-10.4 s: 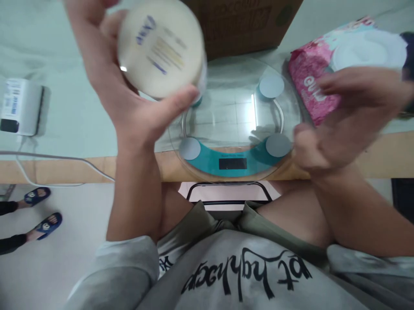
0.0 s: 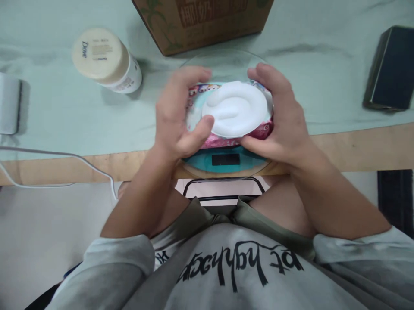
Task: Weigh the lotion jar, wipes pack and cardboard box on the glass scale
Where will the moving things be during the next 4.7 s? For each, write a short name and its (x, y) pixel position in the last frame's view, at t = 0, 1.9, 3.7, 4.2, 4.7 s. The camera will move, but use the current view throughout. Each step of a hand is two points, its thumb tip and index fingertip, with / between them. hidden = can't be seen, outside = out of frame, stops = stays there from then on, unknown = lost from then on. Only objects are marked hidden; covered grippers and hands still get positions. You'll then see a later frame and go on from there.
pink wet wipes pack with white lid: (230, 112) (352, 67) (352, 67) (291, 87) (236, 104)
Dove lotion jar: (107, 60) (143, 58) (107, 75) (111, 77) (111, 77)
left hand: (206, 125)/(212, 79) (175, 116)/(111, 22) (125, 87)/(51, 42) (211, 122)/(212, 105) (169, 96)/(173, 68)
right hand: (241, 135)/(249, 71) (250, 120)/(241, 105) (257, 115)/(241, 103) unknown

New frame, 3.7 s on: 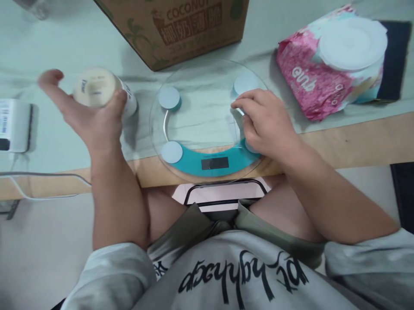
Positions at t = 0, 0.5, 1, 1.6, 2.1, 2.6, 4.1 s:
pink wet wipes pack with white lid: (331, 65) (271, 89) (219, 110) (218, 113) (219, 112) hidden (289, 83)
Dove lotion jar: (103, 93) (102, 96) (102, 96) (102, 96) (102, 96) (102, 96) (210, 116)
left hand: (120, 102)/(53, 71) (200, 128)/(200, 112) (153, 108)/(157, 82) (173, 102)/(184, 91) (163, 106)/(157, 72) (159, 101)/(162, 79) (231, 160)/(193, 68)

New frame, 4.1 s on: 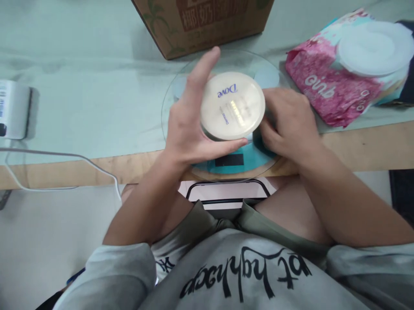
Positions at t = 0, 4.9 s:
Dove lotion jar: (232, 108) (116, 82)
brown coconut-print cardboard box: (204, 24) (238, 83)
right hand: (260, 119)/(249, 101) (336, 144)/(321, 100)

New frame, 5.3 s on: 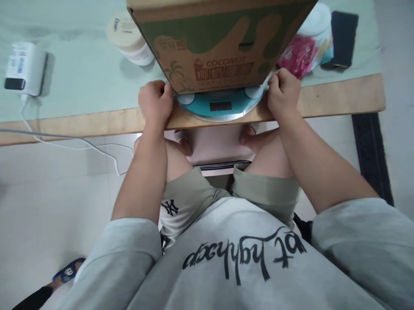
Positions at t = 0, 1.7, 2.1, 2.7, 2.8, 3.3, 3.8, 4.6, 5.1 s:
pink wet wipes pack with white lid: (307, 45) (307, 45) (307, 45) (307, 45) (283, 37) (241, 19) (225, 63) (269, 32) (292, 47)
brown coconut-print cardboard box: (217, 45) hidden hidden outside stops

